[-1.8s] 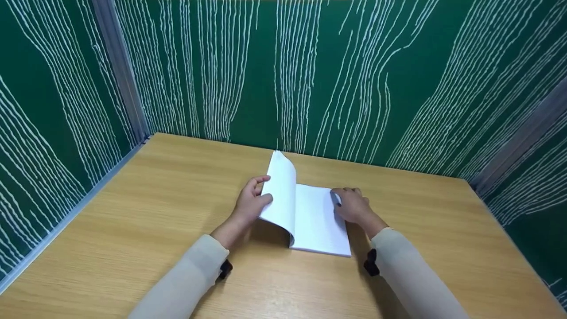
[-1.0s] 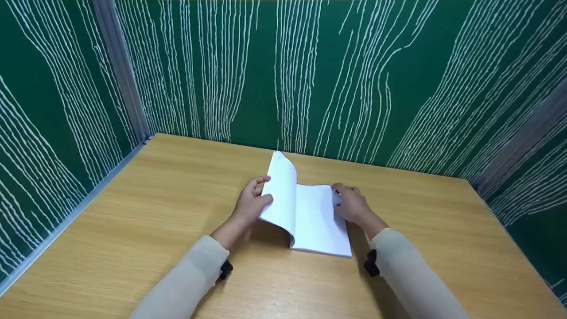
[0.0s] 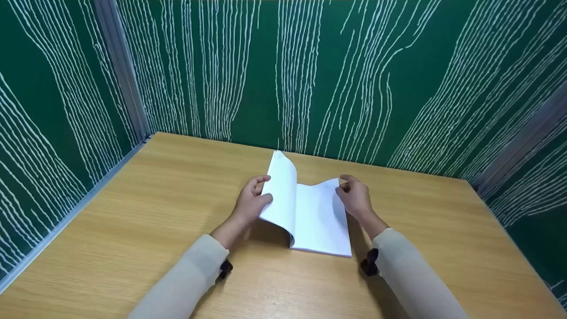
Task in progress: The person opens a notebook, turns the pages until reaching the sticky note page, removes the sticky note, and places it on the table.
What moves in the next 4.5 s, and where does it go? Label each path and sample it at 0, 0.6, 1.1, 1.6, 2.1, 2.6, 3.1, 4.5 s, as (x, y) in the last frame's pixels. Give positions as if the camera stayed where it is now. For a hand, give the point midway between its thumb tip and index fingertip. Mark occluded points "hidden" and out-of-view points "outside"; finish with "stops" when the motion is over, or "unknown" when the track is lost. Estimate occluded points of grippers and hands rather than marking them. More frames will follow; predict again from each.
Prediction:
right hand: (349, 181) (349, 184) (338, 184) (327, 189) (315, 191) (304, 193) (306, 194) (342, 198)

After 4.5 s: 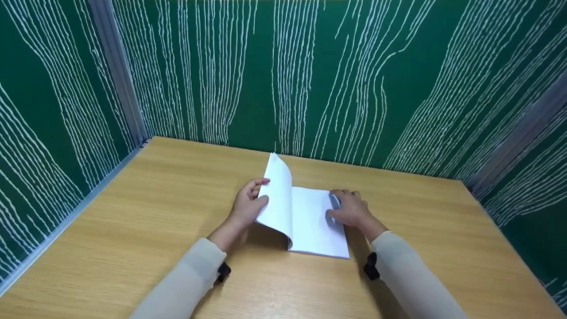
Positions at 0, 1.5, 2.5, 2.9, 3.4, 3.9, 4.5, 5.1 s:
right hand: (339, 200) (340, 196) (346, 196) (345, 196) (348, 184) (340, 191) (328, 196) (313, 203)

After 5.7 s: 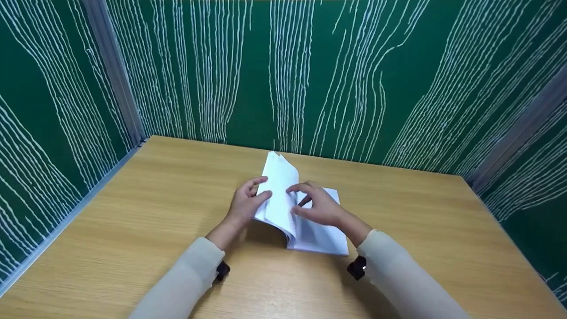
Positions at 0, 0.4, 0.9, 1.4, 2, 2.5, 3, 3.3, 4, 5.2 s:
right hand: (301, 199) (310, 195) (336, 196) (344, 197) (345, 196) (342, 197) (341, 194) (341, 196) (343, 186) (328, 197)

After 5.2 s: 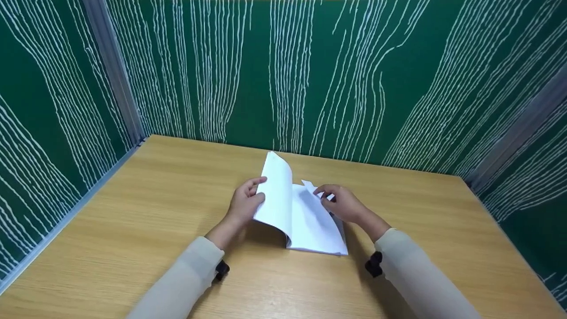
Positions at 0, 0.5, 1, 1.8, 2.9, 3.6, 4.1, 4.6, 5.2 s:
right hand: (328, 197) (320, 197) (310, 198) (294, 198) (331, 195) (339, 199) stops

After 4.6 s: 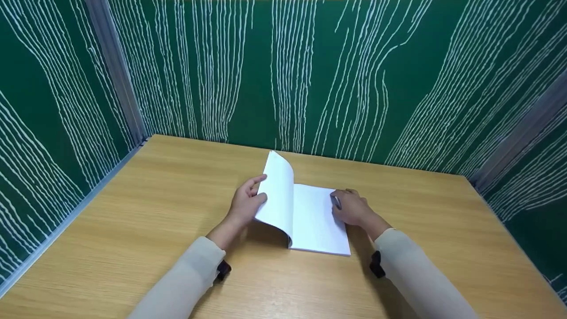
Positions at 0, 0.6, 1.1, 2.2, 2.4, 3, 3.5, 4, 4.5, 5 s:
right hand: (342, 199) (341, 196) (343, 195) (347, 192) (345, 191) (335, 194) (321, 194) (309, 197) (300, 198) (303, 197)

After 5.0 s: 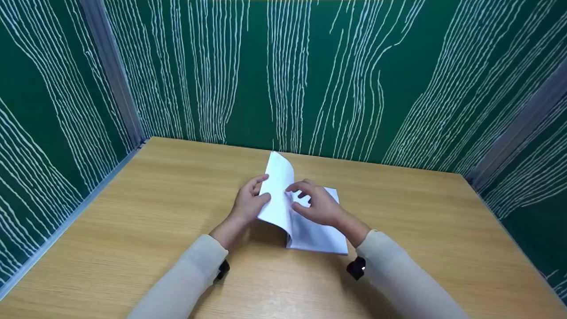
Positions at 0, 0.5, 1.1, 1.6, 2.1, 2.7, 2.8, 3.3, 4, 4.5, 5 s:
right hand: (300, 196) (317, 193) (332, 191) (337, 194) (338, 196) (339, 196) (340, 195) (338, 193) (339, 193) (343, 193) (345, 186)

